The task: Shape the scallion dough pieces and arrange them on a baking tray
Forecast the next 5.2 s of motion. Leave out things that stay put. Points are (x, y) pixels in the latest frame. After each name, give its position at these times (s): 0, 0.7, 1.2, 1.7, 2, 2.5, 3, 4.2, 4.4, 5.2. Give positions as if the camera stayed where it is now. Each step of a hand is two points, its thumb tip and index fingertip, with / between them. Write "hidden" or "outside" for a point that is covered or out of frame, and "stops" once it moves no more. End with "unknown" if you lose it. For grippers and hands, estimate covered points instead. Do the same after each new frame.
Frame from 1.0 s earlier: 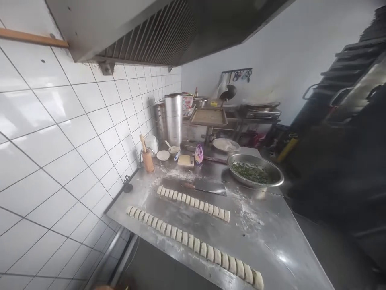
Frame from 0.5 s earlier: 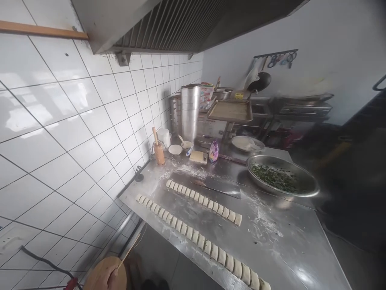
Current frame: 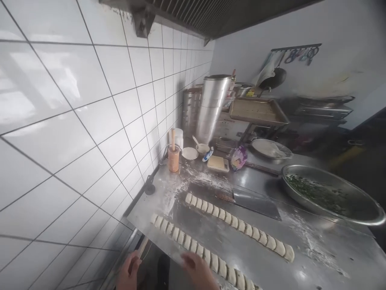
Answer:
wooden chopstick: (145, 241) (149, 217) (152, 216) (152, 215) (157, 217) (157, 219) (163, 221) (168, 227) (170, 227) (174, 232)
left hand: (136, 254)/(141, 249) (144, 230)/(148, 221) unknown
right hand: (180, 259)/(179, 258) (154, 200)/(156, 204) (157, 203)/(159, 204) unknown

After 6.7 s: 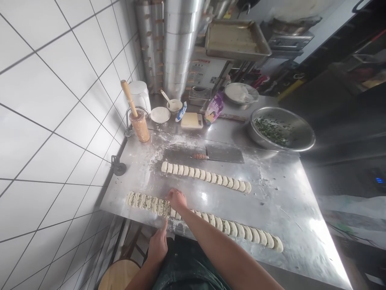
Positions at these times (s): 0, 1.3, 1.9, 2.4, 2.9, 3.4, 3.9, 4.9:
wooden chopstick: (168, 211) (180, 216) (181, 217) (187, 220) (191, 219) (194, 220) (201, 222) (208, 229)
left hand: (164, 234)/(166, 219) (177, 241)/(179, 225) (179, 240)/(180, 224) (186, 246)/(186, 229) (190, 247)/(191, 229) (193, 246)/(192, 228) (202, 251)/(201, 232) (211, 260)/(210, 238)
right hand: (167, 197)/(169, 196) (179, 200)/(182, 203) (180, 201)/(182, 203) (185, 203)/(187, 204) unknown

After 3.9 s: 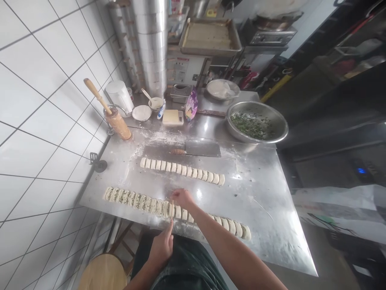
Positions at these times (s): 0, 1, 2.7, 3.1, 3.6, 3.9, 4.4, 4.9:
wooden chopstick: (173, 210) (178, 216) (190, 219) (193, 219) (200, 224) (199, 222) (208, 226) (206, 224)
left hand: (170, 237)/(172, 220) (178, 244)/(179, 225) (191, 246)/(191, 228) (192, 245)/(192, 229) (202, 254)/(202, 235) (200, 249)/(199, 231) (210, 257)/(210, 238) (206, 252)/(205, 235)
right hand: (170, 195)/(173, 197) (176, 200)/(180, 203) (189, 201)/(193, 204) (191, 204)/(193, 204) (198, 206)/(201, 209) (196, 205)/(199, 205) (206, 208)/(209, 211) (203, 208)/(206, 209)

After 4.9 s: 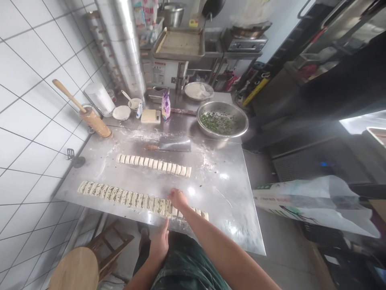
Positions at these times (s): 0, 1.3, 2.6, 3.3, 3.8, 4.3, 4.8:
wooden chopstick: (169, 209) (182, 212) (187, 217) (193, 218) (199, 220) (199, 219) (207, 223)
left hand: (166, 232)/(168, 218) (181, 237)/(182, 222) (186, 240)/(187, 224) (193, 242)/(192, 225) (201, 249)/(200, 230) (199, 244)/(199, 228) (207, 251)/(207, 233)
right hand: (167, 194)/(170, 195) (180, 198)/(183, 199) (186, 200)/(189, 201) (192, 201)/(194, 201) (197, 203)/(200, 206) (198, 204)/(200, 204) (205, 207)/(208, 210)

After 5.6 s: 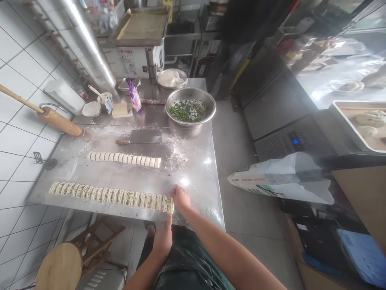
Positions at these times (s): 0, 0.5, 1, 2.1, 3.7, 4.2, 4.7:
wooden chopstick: (171, 206) (162, 203) (100, 181) (96, 152) (97, 150) (100, 152) (101, 150)
left hand: (167, 229)/(170, 214) (156, 229)/(159, 213) (93, 199)/(99, 187) unknown
right hand: (171, 193)/(173, 193) (164, 189)/(166, 192) unknown

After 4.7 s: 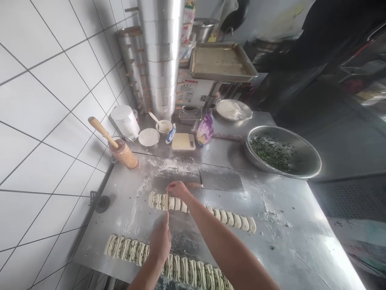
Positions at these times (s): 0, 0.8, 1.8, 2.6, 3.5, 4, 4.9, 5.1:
wooden chopstick: (168, 202) (171, 206) (184, 207) (192, 210) (199, 213) (200, 214) (208, 217) (214, 220)
right hand: (167, 189)/(170, 192) (171, 191)/(174, 194) (183, 193)/(185, 196) (191, 194)/(193, 196) (197, 197)/(200, 200) (196, 196)/(199, 199) (206, 200)/(209, 203) (210, 203)/(213, 206)

